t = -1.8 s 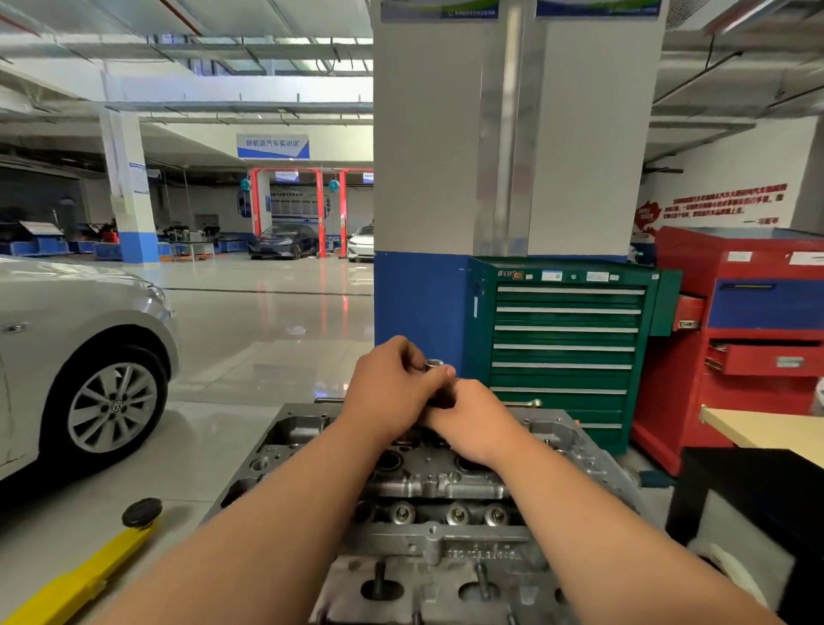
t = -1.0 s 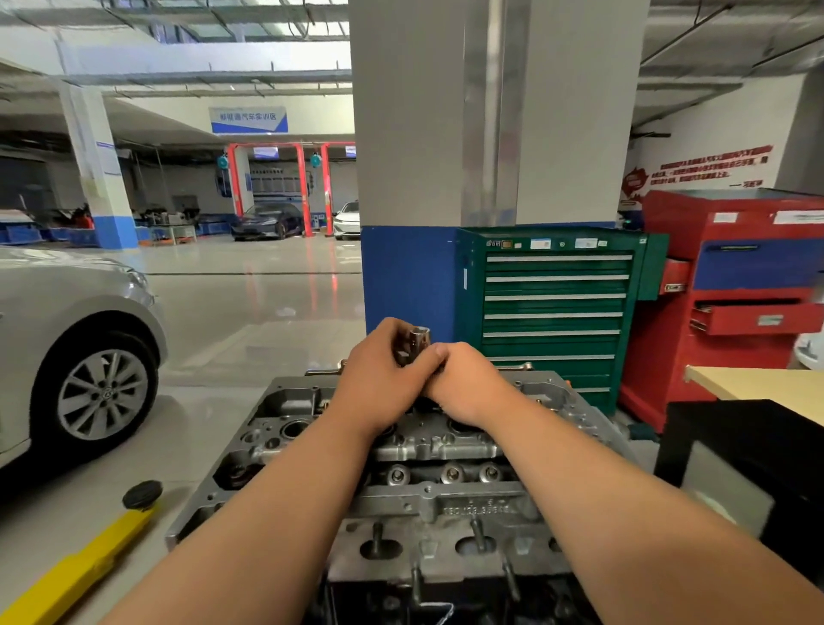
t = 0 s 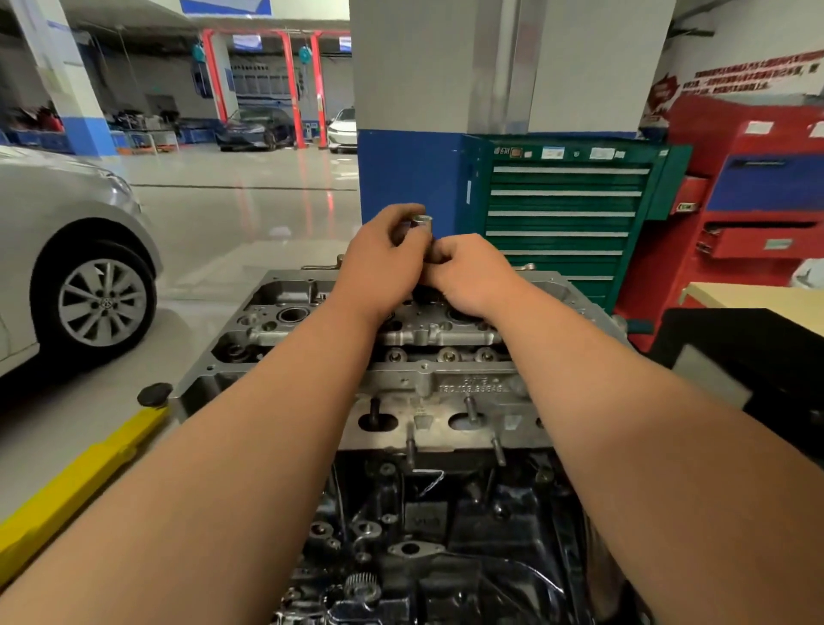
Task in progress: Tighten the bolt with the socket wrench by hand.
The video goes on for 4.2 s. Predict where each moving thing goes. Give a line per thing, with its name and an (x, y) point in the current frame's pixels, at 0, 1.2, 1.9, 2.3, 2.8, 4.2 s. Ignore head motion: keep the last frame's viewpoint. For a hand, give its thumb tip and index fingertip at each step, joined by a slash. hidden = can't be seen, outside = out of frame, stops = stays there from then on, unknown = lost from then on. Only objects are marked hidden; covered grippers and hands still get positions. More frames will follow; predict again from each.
left hand: (425, 227)/(426, 215) (432, 229)/(422, 232) (447, 235)/(424, 230) (439, 230)/(421, 218) (444, 229)/(421, 223) (433, 231)/(416, 244)
right hand: (414, 271)/(428, 284) (413, 269)/(403, 274) (420, 270)/(420, 280) (413, 274)/(414, 281) (413, 270)/(418, 280) (415, 268)/(410, 277)

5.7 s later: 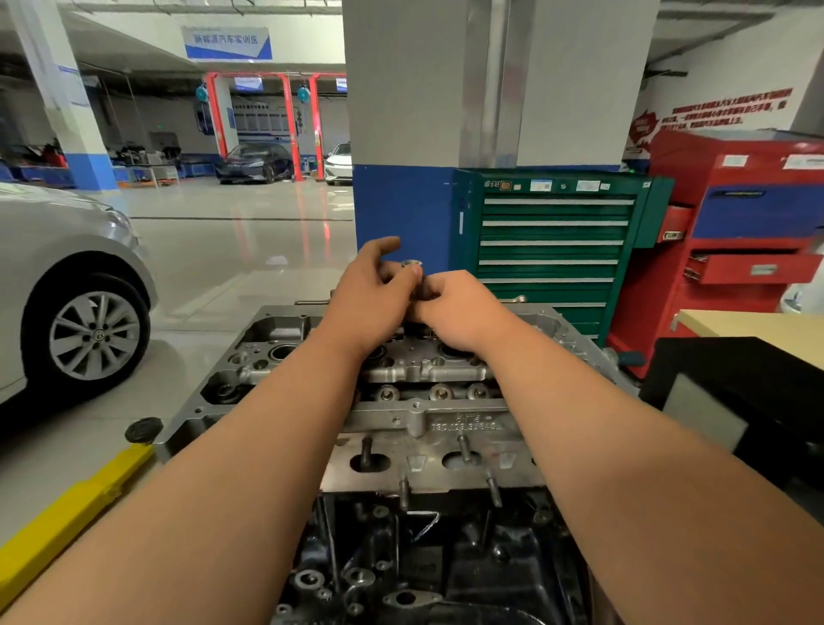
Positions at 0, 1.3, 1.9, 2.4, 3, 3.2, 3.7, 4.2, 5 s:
left hand: (417, 262)/(404, 241) (417, 267)/(401, 239) (431, 276)/(411, 282) (425, 274)/(415, 274) (414, 271)/(417, 260) (434, 275)/(417, 269) (430, 271)/(407, 279) (415, 268)/(420, 269) (440, 248)/(429, 276)
right hand: (403, 310)/(410, 317) (403, 313)/(411, 324) (407, 312)/(408, 319) (399, 311)/(404, 318) (407, 311)/(421, 328) (412, 309)/(419, 320) (404, 311)/(414, 319) (464, 274)/(448, 271) (451, 278)/(447, 293)

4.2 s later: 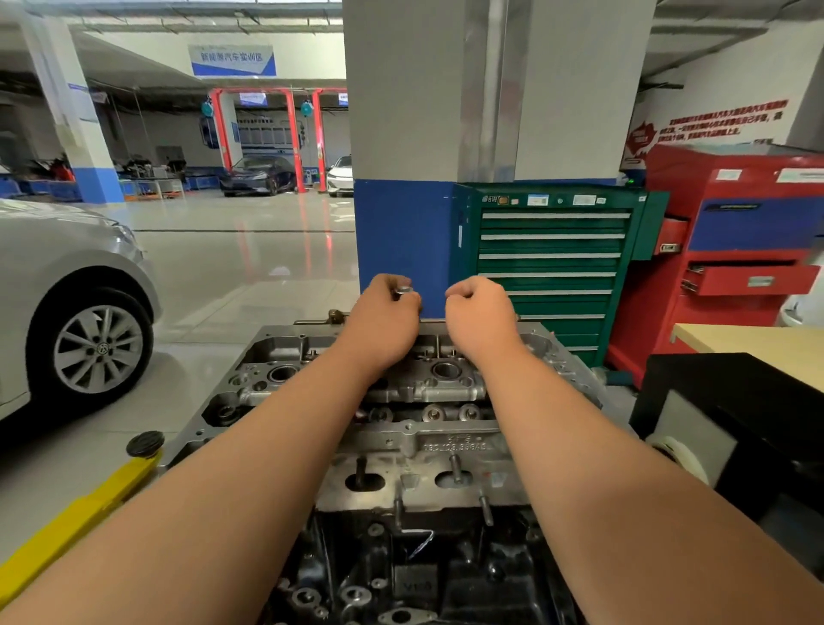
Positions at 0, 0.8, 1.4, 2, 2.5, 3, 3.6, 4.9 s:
chrome socket with long black bit: (403, 294) hidden hidden (510, 317) (590, 364) (594, 348) (607, 335) (589, 330)
left hand: (410, 290)/(414, 291) (434, 271)/(423, 298) (432, 280)/(408, 293) (556, 202)/(538, 234) (624, 277)/(616, 304) (628, 282)/(608, 293) (624, 311)/(631, 285) (595, 319)/(603, 324)
right hand: (457, 295)/(442, 292) (445, 299)/(441, 315) (442, 301)/(438, 315) (522, 284)/(507, 287) (599, 338)/(573, 331) (568, 366)/(570, 362) (572, 369)/(563, 356) (566, 367)/(568, 372)

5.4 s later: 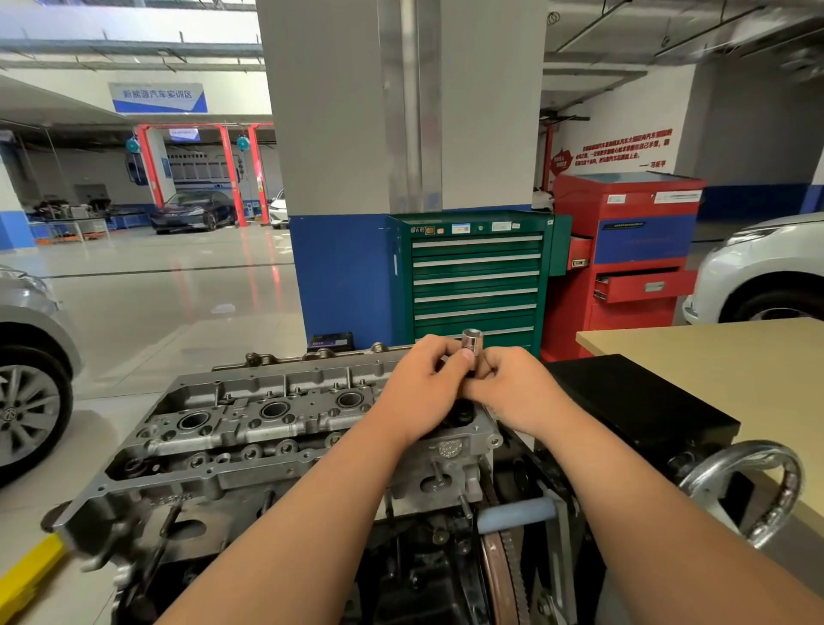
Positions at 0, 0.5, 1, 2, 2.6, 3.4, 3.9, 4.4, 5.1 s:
chrome socket with long black bit: (471, 354) (470, 356) (461, 356) (461, 355) (464, 362) (463, 362) (465, 370) (462, 369) (469, 361)
left hand: (474, 353)/(475, 359) (484, 364)/(467, 361) (484, 359)/(456, 359) (481, 353)/(482, 366) (473, 389)/(460, 403) (474, 386)/(453, 402) (475, 384)/(450, 403) (474, 378)/(451, 395) (475, 382)/(457, 397)
right hand: (455, 386)/(474, 392) (452, 388)/(459, 390) (458, 390)/(441, 377) (479, 352)/(464, 336) (430, 304)/(433, 329) (444, 346)/(460, 341) (419, 333)/(467, 337) (423, 335)/(488, 339) (456, 349)/(471, 341)

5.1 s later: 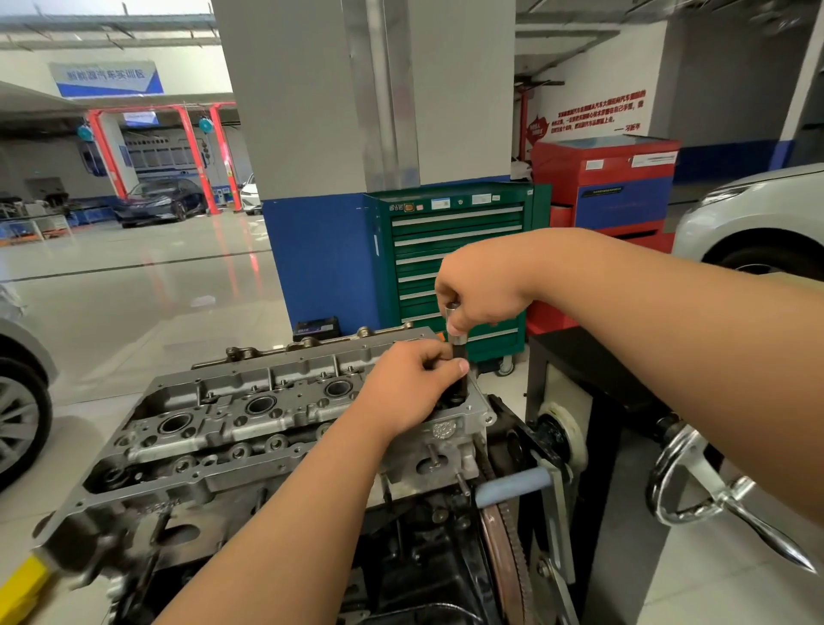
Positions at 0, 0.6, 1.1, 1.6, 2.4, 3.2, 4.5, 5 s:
chrome socket with long black bit: (457, 340) (456, 348) (455, 349) (455, 357) (451, 355) (452, 358) (454, 351) (454, 347)
right hand: (444, 329)/(458, 320) (436, 333)/(464, 328) (432, 326)/(470, 327) (430, 301)/(453, 313) (409, 317)/(461, 318) (427, 305)/(460, 310) (435, 319)/(456, 323) (420, 321)/(454, 332)

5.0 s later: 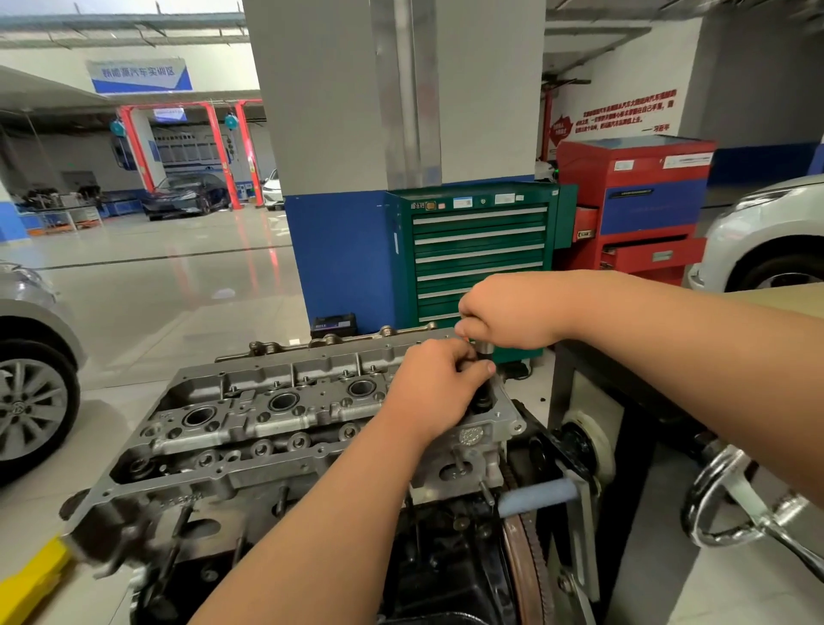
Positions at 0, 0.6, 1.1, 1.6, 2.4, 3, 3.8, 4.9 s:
chrome socket with long black bit: (483, 350) (480, 354) (481, 357) (483, 360) (483, 357) (487, 368) (484, 357) (491, 356)
left hand: (488, 360)/(475, 374) (494, 366)/(465, 375) (495, 384)/(476, 382) (488, 392)/(464, 399) (481, 388)/(457, 390) (466, 392)/(454, 391) (479, 398)/(459, 382) (469, 394)/(475, 378)
right hand: (449, 322)/(483, 335) (455, 320)/(478, 333) (466, 321)/(466, 329) (474, 338)/(452, 331) (480, 337)/(460, 337) (448, 326)/(487, 332) (451, 319)/(479, 329) (474, 313)/(488, 319)

